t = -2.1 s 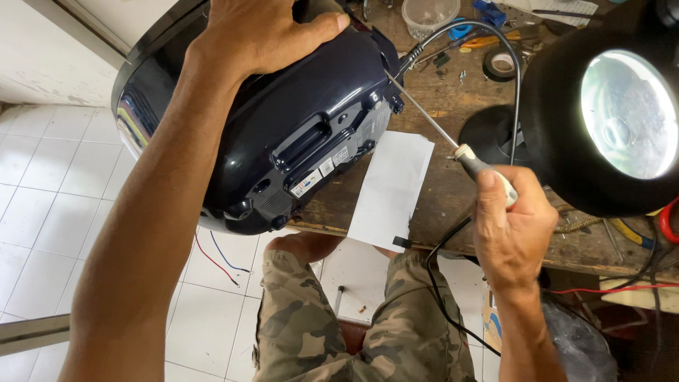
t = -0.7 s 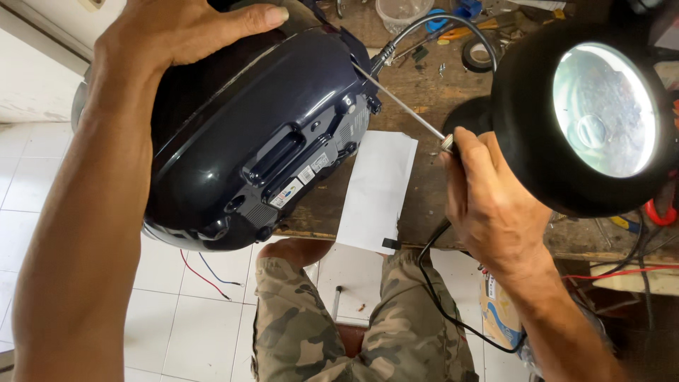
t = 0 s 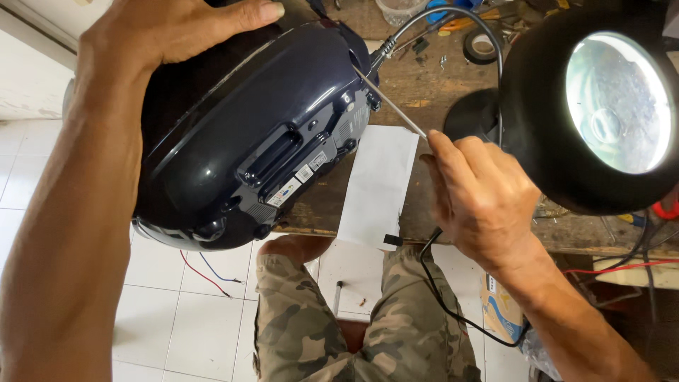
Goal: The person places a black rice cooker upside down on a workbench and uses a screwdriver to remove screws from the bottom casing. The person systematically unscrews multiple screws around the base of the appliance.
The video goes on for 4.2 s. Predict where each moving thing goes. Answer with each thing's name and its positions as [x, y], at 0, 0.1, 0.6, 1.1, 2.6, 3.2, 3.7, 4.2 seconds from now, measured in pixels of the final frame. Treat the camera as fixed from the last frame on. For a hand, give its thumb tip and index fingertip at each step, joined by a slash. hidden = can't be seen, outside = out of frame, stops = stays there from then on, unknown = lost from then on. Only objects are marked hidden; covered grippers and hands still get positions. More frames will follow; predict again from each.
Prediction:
black rice cooker: [233, 122] [230, 123] [230, 124] [227, 124] hidden hidden hidden [215, 118]
long screwdriver with gray and white handle: [426, 137] [425, 139] [421, 137] [420, 126] [415, 141] [412, 136] [436, 148] [484, 230]
right hand: [433, 152]/[433, 134] [433, 153]/[428, 147] [430, 152]/[425, 135] [441, 147]/[426, 126] [428, 154]/[430, 151] [422, 166]/[420, 151] [447, 177]/[443, 152] [496, 266]/[498, 245]

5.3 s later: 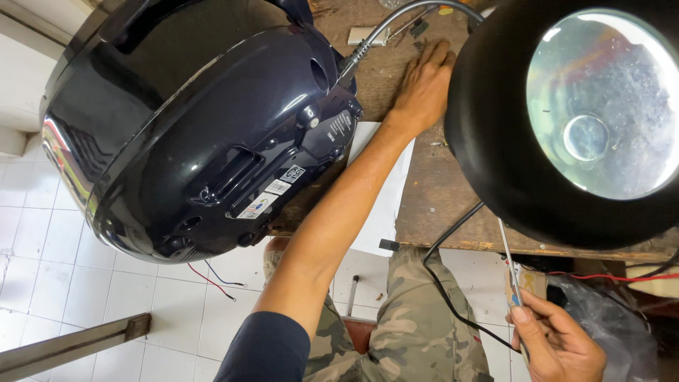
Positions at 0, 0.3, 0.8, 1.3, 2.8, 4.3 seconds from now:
long screwdriver with gray and white handle: [509, 265] [508, 271] [501, 265] [502, 260] [419, 255] [421, 245]
small silver screw: hidden hidden hidden hidden [358, 180] [349, 161]
left hand: [434, 82]/[452, 55] [470, 76]/[463, 31] [416, 94]/[439, 78] [432, 95]/[444, 90] [355, 179]/[364, 180] [356, 171]/[366, 166]
right hand: [515, 308]/[524, 289] [512, 311]/[521, 292] [508, 310]/[513, 293] [508, 319]/[517, 298] [452, 307]/[450, 288] [451, 288]/[465, 273]

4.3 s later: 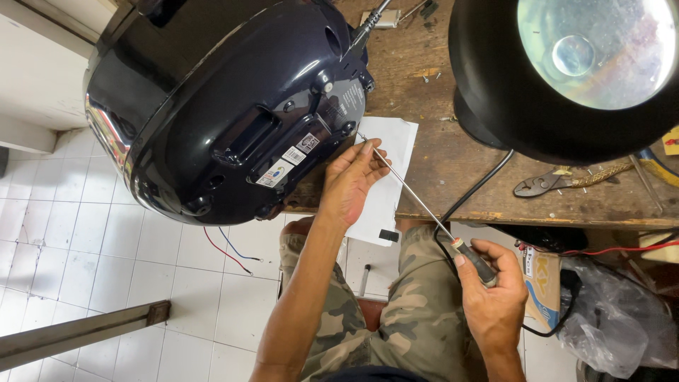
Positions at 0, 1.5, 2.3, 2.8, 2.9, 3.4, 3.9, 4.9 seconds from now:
long screwdriver with gray and white handle: [433, 218] [436, 217] [435, 222] [397, 260] [383, 270] [350, 254] [330, 244] [322, 241]
small silver screw: [363, 137] [361, 135] [361, 144] [313, 195] [302, 205] hidden hidden hidden
left hand: [370, 147]/[379, 142] [363, 145]/[374, 135] [361, 146]/[373, 145] [314, 200]/[327, 194] [302, 210]/[313, 201] [291, 209]/[300, 196] stops
right hand: [462, 258]/[476, 244] [469, 260]/[476, 249] [474, 270]/[482, 257] [438, 305]/[443, 289] [420, 311]/[423, 293] [381, 298]/[386, 281] [352, 281]/[356, 265] [338, 270]/[343, 260]

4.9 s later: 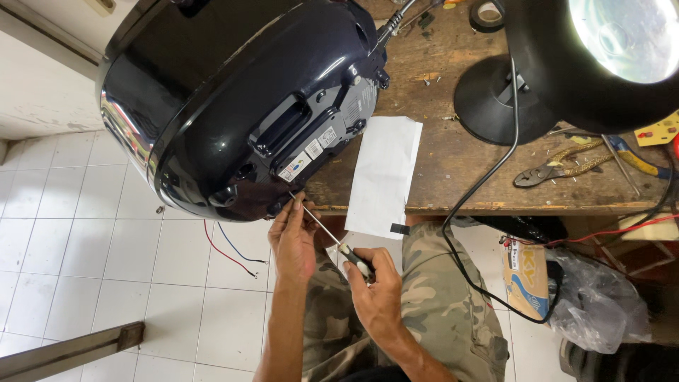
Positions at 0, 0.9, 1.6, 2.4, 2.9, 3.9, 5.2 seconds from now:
left hand: [300, 205]/[302, 195] [301, 201]/[303, 196] [297, 198]/[299, 193] [300, 198]/[299, 193] [296, 196]/[298, 195] [114, 217]/[118, 205] [151, 19]/[149, 44]
right hand: [349, 265]/[354, 254] [357, 278]/[372, 257] [373, 265]/[361, 295] [368, 268]/[365, 281] [365, 272]/[365, 281] [342, 256]/[348, 238] [336, 238]/[331, 241]

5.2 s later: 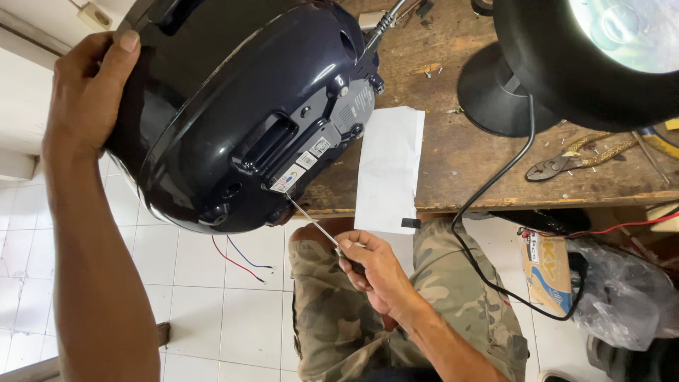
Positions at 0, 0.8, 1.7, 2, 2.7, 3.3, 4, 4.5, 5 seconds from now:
long screwdriver with gray and white handle: [330, 239] [325, 240] [324, 243] [320, 237] [321, 238] stops
left hand: [136, 36]/[138, 61] [119, 33]/[113, 80] [116, 42]/[121, 83] [112, 49]/[120, 90] [123, 43]/[114, 88] [118, 42]/[104, 87] [123, 41]/[114, 86] [122, 48]/[109, 90] [119, 44]/[105, 88]
right hand: [342, 242]/[337, 246] [329, 255]/[330, 244] [332, 250]/[323, 246] [325, 254]/[325, 236] [324, 256]/[325, 238] [322, 254]/[322, 238] [322, 251]/[320, 239] [315, 259]/[321, 247] [319, 253]/[318, 241]

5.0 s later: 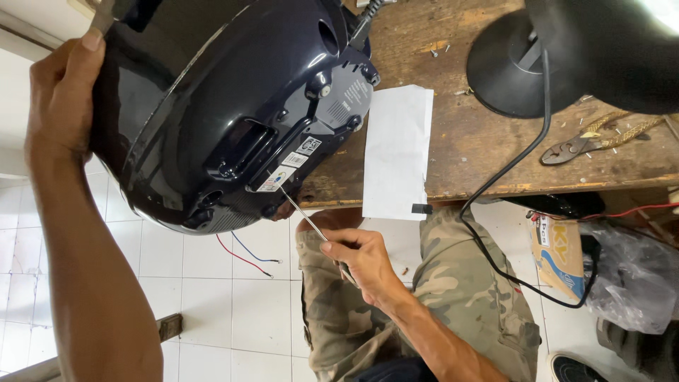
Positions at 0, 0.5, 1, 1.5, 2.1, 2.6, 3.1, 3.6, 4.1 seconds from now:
black rice cooker: [228, 106] [228, 108] [226, 109] [219, 102] [225, 103] [217, 100] [205, 83] [195, 68] [197, 73]
long screwdriver with gray and white handle: [321, 236] [319, 234] [321, 235] [318, 234] [435, 225] [360, 26] outside outside [326, 59]
left hand: [97, 35]/[87, 84] [94, 36]/[83, 82] [93, 39]/[90, 87] [78, 35]/[79, 79] [72, 30]/[88, 9] [108, 205]/[63, 119] [103, 130]/[52, 76] [65, 90]/[47, 54] [44, 74]/[38, 45]
right hand: [322, 246]/[320, 234] [319, 249]/[319, 231] [320, 250]/[319, 233] [316, 248]/[312, 234] [413, 303]/[417, 269] [347, 81]/[371, 8] [304, 26]/outside outside [334, 130]/[336, 142]

